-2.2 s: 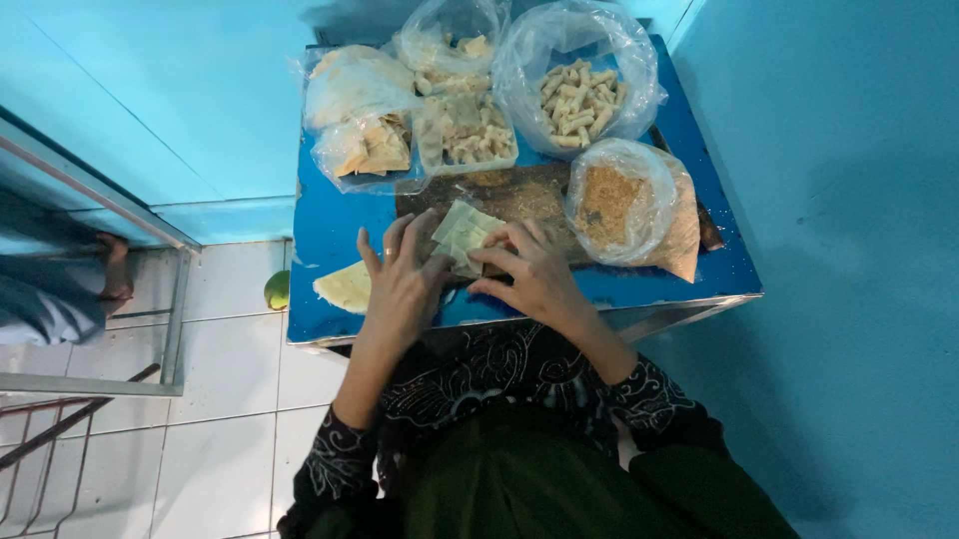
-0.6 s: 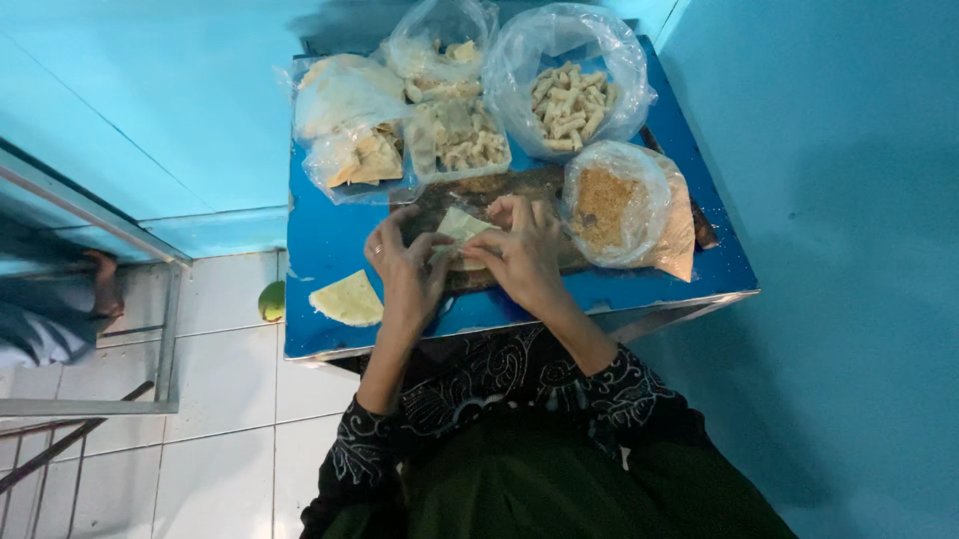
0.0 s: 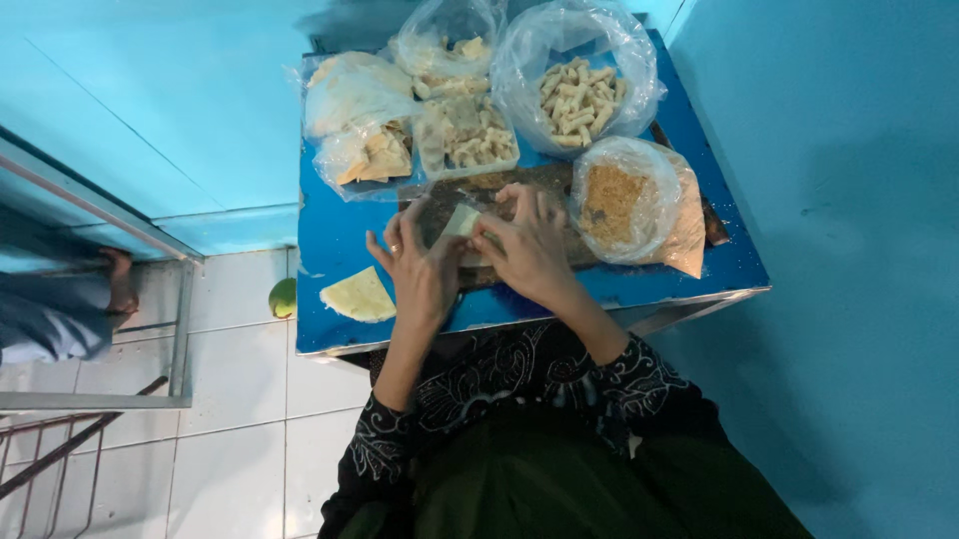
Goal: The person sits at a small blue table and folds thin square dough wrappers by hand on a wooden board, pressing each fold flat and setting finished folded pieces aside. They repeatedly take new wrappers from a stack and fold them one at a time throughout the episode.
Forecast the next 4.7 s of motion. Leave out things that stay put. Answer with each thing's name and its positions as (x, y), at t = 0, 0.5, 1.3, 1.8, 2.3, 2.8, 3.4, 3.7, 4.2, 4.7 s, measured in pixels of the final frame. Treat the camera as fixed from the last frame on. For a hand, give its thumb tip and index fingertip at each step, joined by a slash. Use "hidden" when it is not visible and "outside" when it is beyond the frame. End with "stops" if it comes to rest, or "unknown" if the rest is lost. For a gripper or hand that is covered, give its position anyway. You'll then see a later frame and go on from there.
thin pale dough wrapper: (460, 225) (466, 205) (600, 101) hidden hidden hidden hidden hidden hidden hidden
left hand: (460, 251)/(458, 243) (459, 249)/(445, 227) (454, 265)/(442, 252) (443, 269)/(433, 267) (451, 277)/(442, 275) (464, 272)/(459, 263) (452, 265)/(452, 245) (456, 260)/(453, 247) (457, 272)/(461, 261) (457, 273)/(462, 257)
right hand: (473, 244)/(481, 232) (469, 199)/(486, 189) (601, 132)/(600, 107) (592, 225)/(589, 189) (527, 228)/(535, 223) (513, 263)/(523, 247) (503, 254)/(501, 247) (491, 256)/(491, 244) (484, 255)/(485, 247) (475, 261)/(479, 245)

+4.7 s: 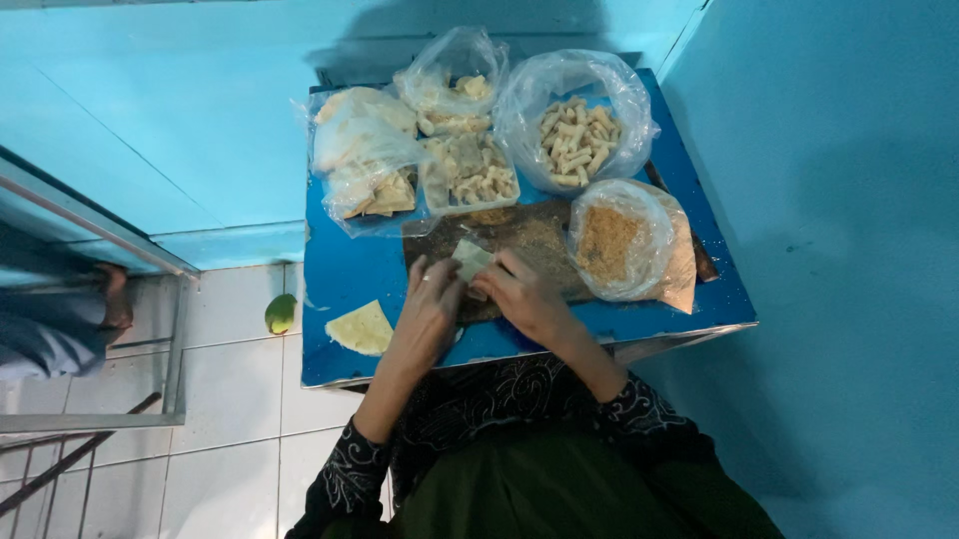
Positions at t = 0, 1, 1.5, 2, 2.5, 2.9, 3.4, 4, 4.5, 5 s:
thin pale dough wrapper: (472, 260) (469, 254) (473, 252) (472, 253) (466, 246) (466, 244) (473, 241) (457, 292) (429, 306) (437, 305)
left hand: (456, 299)/(461, 284) (456, 277)/(456, 269) (460, 275)/(456, 266) (459, 274)/(458, 262) (459, 263)/(456, 256) (446, 274)/(434, 267) (449, 277)/(440, 261) (445, 298)/(450, 287) (432, 313)/(420, 286) (442, 311)/(424, 279)
right hand: (475, 289)/(478, 273) (476, 279)/(482, 268) (473, 272)/(478, 256) (472, 269)/(478, 253) (474, 261)/(480, 251) (459, 225)/(474, 216) (484, 241)/(488, 229) (490, 262)/(485, 234) (503, 205)/(500, 201) (509, 196)/(488, 181)

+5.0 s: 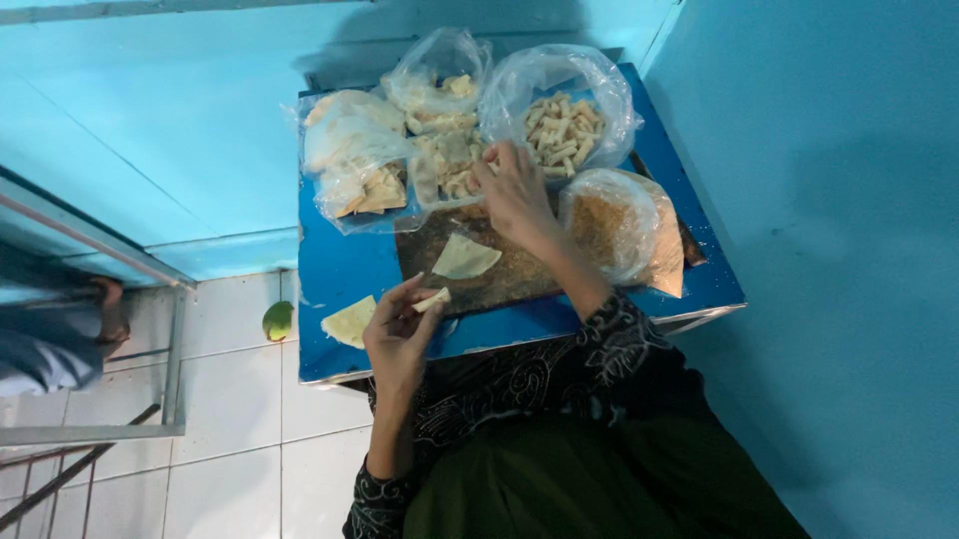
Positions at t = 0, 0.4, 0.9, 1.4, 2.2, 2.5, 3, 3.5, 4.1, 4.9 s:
thin pale dough wrapper: (432, 301) (444, 301) (451, 304) (461, 302) (561, 105) hidden hidden hidden hidden hidden
left hand: (437, 307)/(418, 277) (449, 308)/(434, 277) (454, 313)/(448, 293) (461, 314)/(457, 295) (430, 283)/(413, 267) (436, 284)/(425, 275) (449, 273)/(438, 273) (432, 272)/(430, 259) (445, 264)/(437, 249) (454, 275)/(453, 265)
right hand: (500, 193)/(479, 179) (460, 310)/(450, 276) (465, 311)/(462, 301) (478, 303)/(477, 306) (571, 149)/(564, 98) (594, 229)/(582, 196) (592, 252)/(574, 220) (538, 235)/(543, 211) (493, 251)/(493, 228) (473, 264)/(470, 251)

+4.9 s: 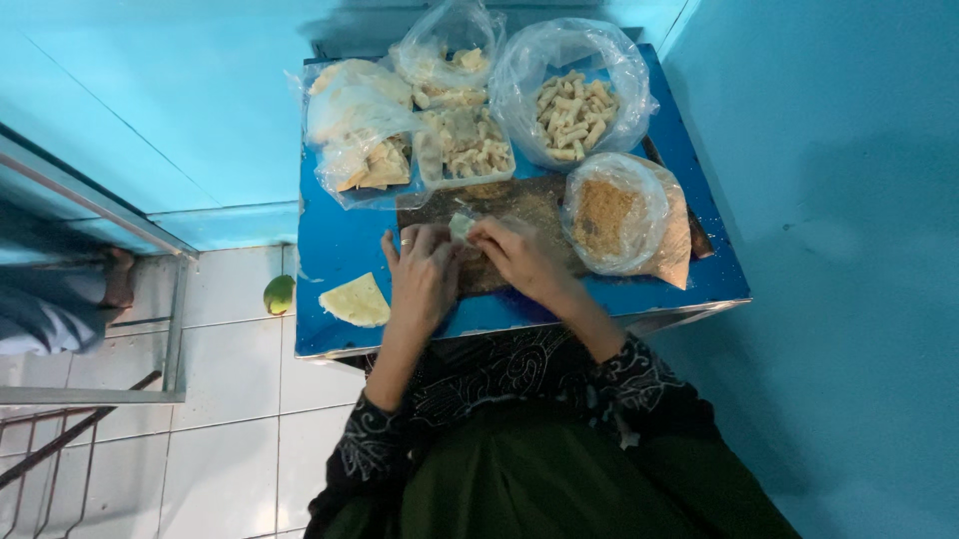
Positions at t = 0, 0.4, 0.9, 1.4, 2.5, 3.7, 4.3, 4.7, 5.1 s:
thin pale dough wrapper: (462, 229) (459, 225) (461, 227) (463, 253) (453, 239) hidden hidden hidden hidden
stack of pale dough wrappers: (355, 302) (355, 302) (355, 302) (355, 302) (355, 302) (416, 268) (476, 234) stops
left hand: (456, 257)/(455, 246) (451, 239)/(446, 234) (450, 242)/(449, 236) (457, 269)/(449, 261) (430, 219)/(410, 200) (388, 271)/(369, 246) (462, 248)/(465, 238) (462, 256)/(466, 233) (470, 256)/(451, 225)
right hand: (476, 246)/(473, 233) (467, 242)/(468, 234) (474, 245)/(474, 232) (473, 268)/(480, 257) (467, 247)/(459, 227) (413, 282)/(410, 225) (487, 238)/(487, 185) (480, 259)/(482, 232) (483, 263)/(489, 246)

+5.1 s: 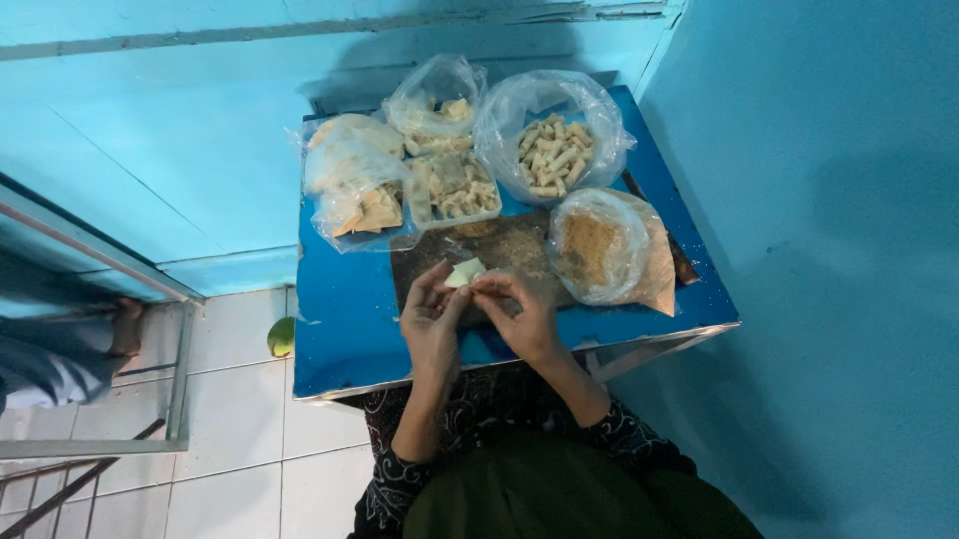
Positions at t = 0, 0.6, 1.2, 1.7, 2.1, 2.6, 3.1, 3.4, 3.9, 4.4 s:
stack of pale dough wrappers: (466, 274) (460, 277) (460, 281) (410, 299) (419, 303) (442, 299) (415, 311) (419, 313) (425, 312) (460, 294)
thin pale dough wrapper: hidden hidden hidden (508, 248) (454, 261) stops
thin pale dough wrapper: hidden hidden hidden hidden hidden (470, 279) (446, 279) (460, 272) stops
left hand: (465, 291)/(446, 262) (464, 294)/(453, 284) (454, 292)/(449, 290) (385, 310)/(383, 309) (400, 311)/(395, 315) (419, 310)/(416, 309) (392, 314)/(391, 314) (395, 313)/(396, 311) (402, 314)/(403, 311) (426, 301)/(442, 298)
right hand: (478, 297)/(483, 281) (485, 289)/(483, 271) (482, 286)/(484, 267) (517, 243)/(529, 222) (473, 267)/(471, 241) (490, 269)/(487, 264) (464, 283)/(462, 270) (476, 265)/(474, 247) (464, 248)/(451, 237) (466, 285)/(460, 279)

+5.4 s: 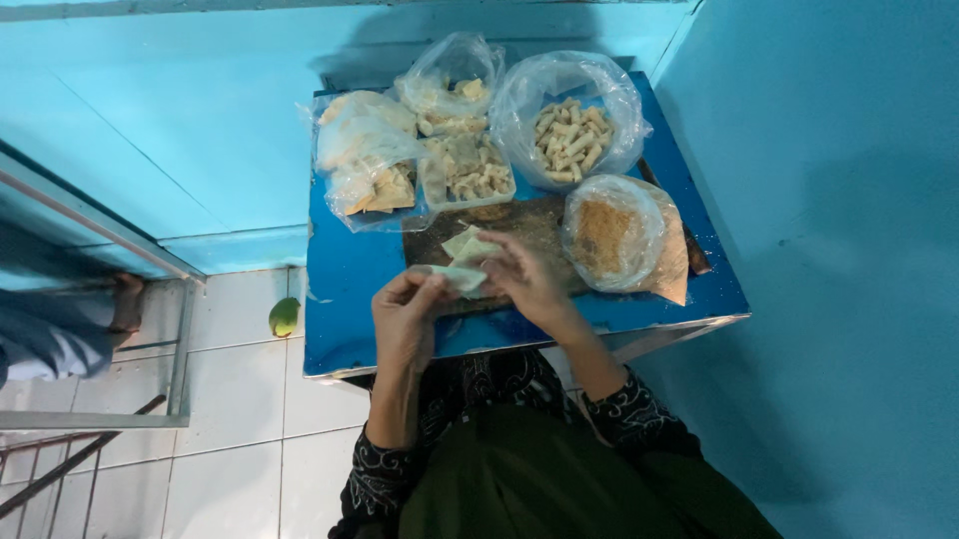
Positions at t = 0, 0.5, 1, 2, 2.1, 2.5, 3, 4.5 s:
stack of pale dough wrappers: (457, 279) (477, 275) (477, 280) (490, 270) stops
left hand: (437, 282)/(437, 289) (470, 289)/(452, 294) (459, 294)/(466, 269) (466, 298)/(483, 270) (465, 298)/(481, 270) (463, 290)/(477, 274) (466, 293)/(480, 276) (469, 284)/(480, 270)
right hand: (482, 268)/(475, 238) (489, 277)/(492, 245) (487, 284)/(490, 253) (489, 199)/(484, 193) (506, 196)/(498, 181) (514, 194)/(516, 197) (512, 191)/(513, 193) (515, 234)/(474, 211)

